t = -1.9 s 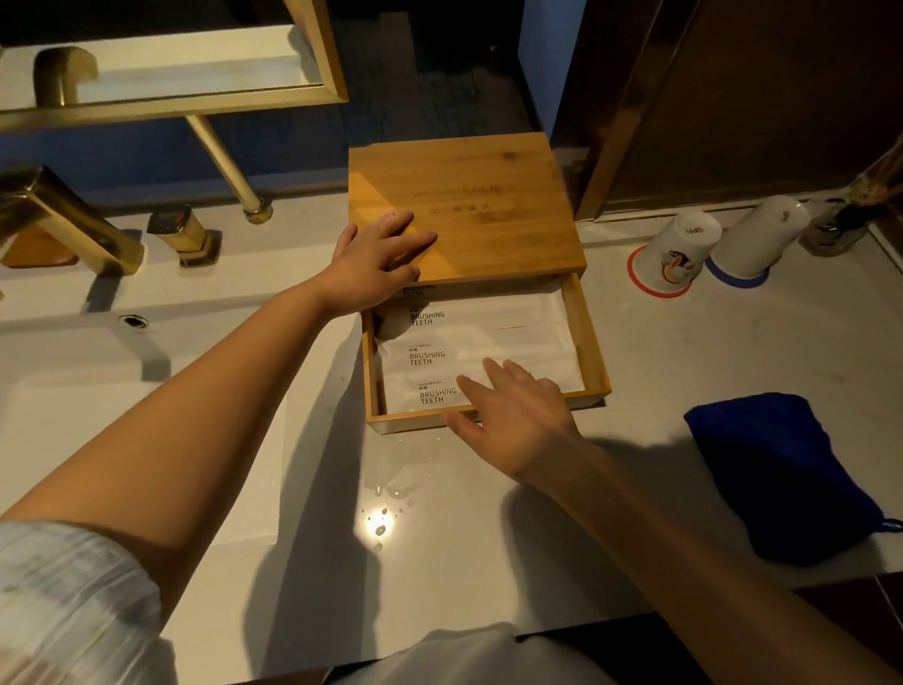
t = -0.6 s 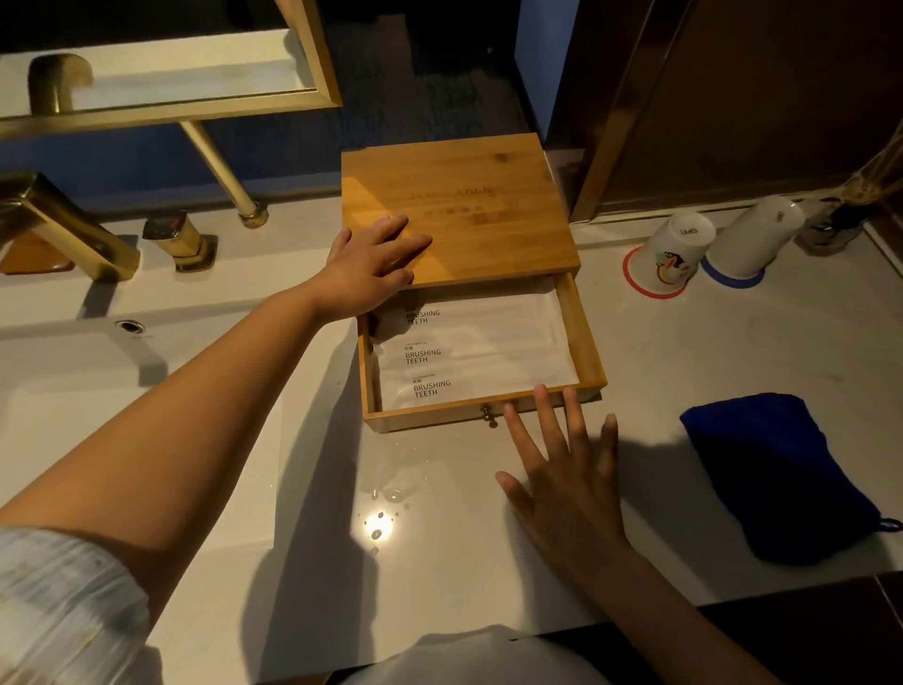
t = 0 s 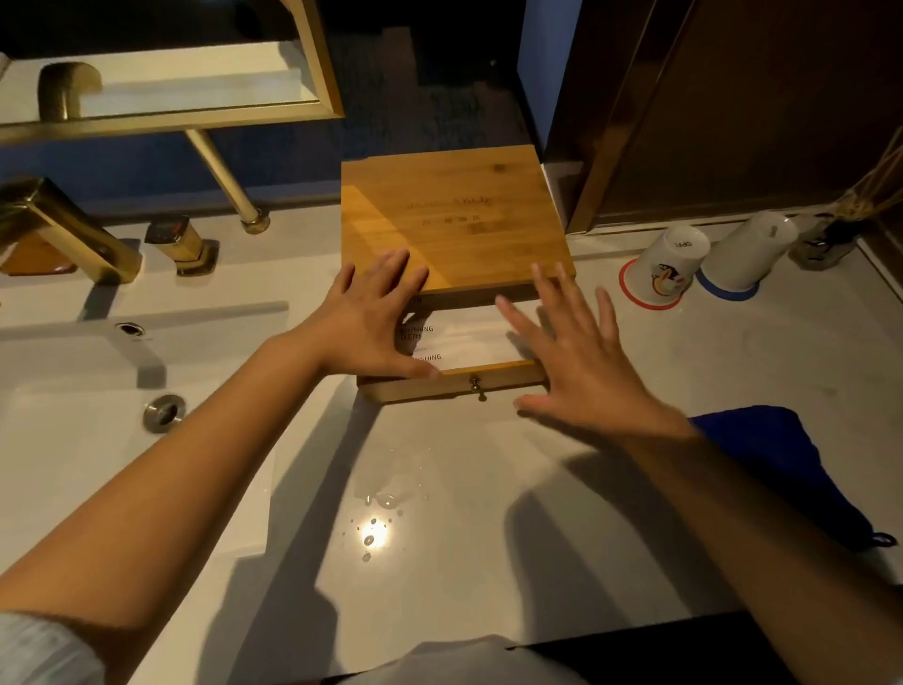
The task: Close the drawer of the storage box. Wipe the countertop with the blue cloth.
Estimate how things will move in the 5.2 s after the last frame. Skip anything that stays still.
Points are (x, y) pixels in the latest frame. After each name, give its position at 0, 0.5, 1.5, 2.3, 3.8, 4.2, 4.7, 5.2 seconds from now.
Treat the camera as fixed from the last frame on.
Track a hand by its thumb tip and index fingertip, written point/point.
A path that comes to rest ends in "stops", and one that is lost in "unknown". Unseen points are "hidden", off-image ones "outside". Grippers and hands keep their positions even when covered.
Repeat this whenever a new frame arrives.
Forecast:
wooden drawer with small metal knob: (473, 379) (466, 345) (458, 307) stops
blue cloth: (779, 459) (779, 459) (779, 459) (779, 459) (599, 526) (451, 492) (445, 495) (417, 540)
left hand: (435, 366)/(427, 261) (413, 341)/(401, 263) (373, 311)/(368, 267) (591, 554)/(576, 474) (536, 610)/(550, 548) (469, 626)/(501, 575) (245, 560)/(212, 494) (188, 593)/(194, 518)
right hand: (508, 398)/(501, 290) (512, 338)/(513, 264) (530, 294)/(531, 258) (679, 481)/(660, 435) (542, 418)/(529, 387) (464, 457)/(453, 408) (441, 449)/(452, 397) (431, 482)/(441, 422)

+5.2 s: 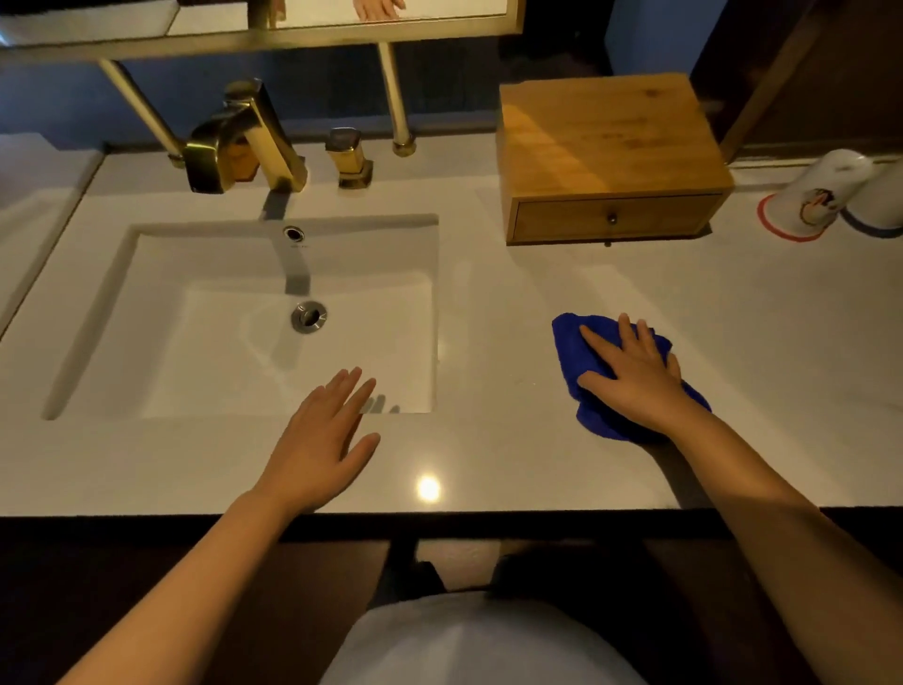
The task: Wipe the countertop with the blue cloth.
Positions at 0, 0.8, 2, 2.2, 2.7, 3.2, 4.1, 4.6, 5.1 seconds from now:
blue cloth: (617, 376) (494, 359) (545, 300) (491, 301) (465, 350) (468, 411) (503, 335) (633, 393) (774, 401)
left hand: (377, 431)/(374, 378) (326, 426)/(310, 369) (330, 424)/(315, 373) (329, 426)/(315, 374) (329, 424)/(315, 373) (328, 427)/(312, 372) (474, 428)/(457, 363) (541, 422)/(520, 368) (567, 408)/(541, 380)
right hand: (579, 371)/(585, 323) (435, 337)/(458, 302) (480, 287)/(498, 255) (429, 296)/(437, 266) (397, 348)/(410, 324) (439, 431)/(428, 389) (499, 343)/(498, 314) (666, 406)/(665, 375) (841, 401)/(845, 371)

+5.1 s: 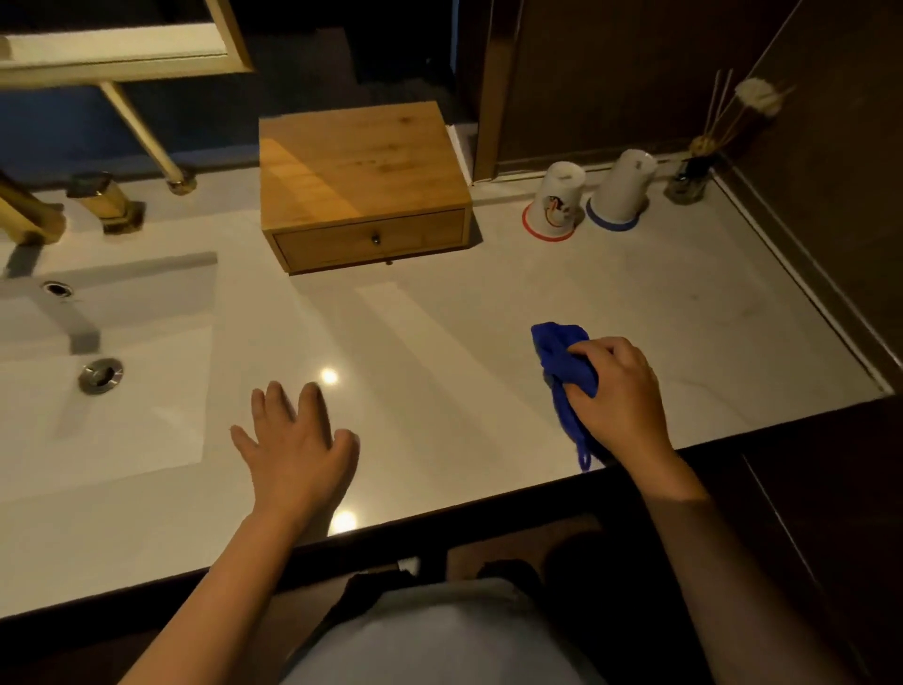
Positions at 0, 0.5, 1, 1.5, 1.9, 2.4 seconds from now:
blue cloth: (570, 381) (666, 360) (649, 383) (651, 372) stops
left hand: (342, 430)/(320, 406) (424, 404)/(379, 365) (427, 404)/(380, 364) (424, 403)/(379, 363) (423, 405)/(378, 364) (414, 409)/(377, 368)
right hand: (567, 379)/(568, 352) (665, 364)/(657, 334) (650, 406)/(630, 360) (655, 409)/(618, 337) (622, 384)/(611, 349) (626, 398)/(620, 363)

